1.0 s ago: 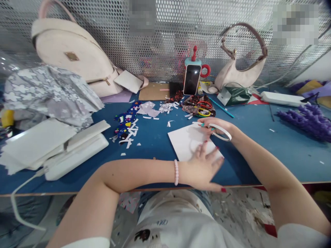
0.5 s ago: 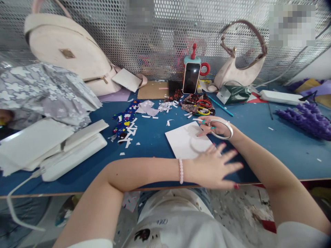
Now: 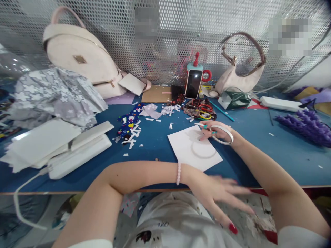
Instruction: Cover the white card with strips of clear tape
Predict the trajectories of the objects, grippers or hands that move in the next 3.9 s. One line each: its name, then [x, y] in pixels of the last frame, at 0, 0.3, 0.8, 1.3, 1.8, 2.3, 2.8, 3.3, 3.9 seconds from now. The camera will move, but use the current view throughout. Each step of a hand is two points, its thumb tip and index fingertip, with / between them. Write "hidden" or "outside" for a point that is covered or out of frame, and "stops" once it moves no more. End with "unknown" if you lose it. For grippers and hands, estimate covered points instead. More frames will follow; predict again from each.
thin roll of tape: [221, 135] [224, 140] [220, 142] [223, 145] [226, 142] [228, 147] [223, 151] [227, 148] [203, 144]
left hand: [229, 221]/[245, 202] [221, 146]/[223, 150] [204, 130]/[203, 126] [203, 133]/[200, 141] [203, 137]/[202, 146] [188, 155]/[192, 162] [179, 154]/[184, 160] [177, 158]/[176, 165] [178, 161]/[187, 164]
right hand: [204, 128]/[203, 127] [206, 130]/[205, 129] [206, 133]/[205, 131] [210, 139]/[211, 137] [215, 140]/[218, 137] [221, 136]/[226, 136] [206, 154]/[206, 151] [220, 149]/[215, 146] [196, 148]/[193, 143]

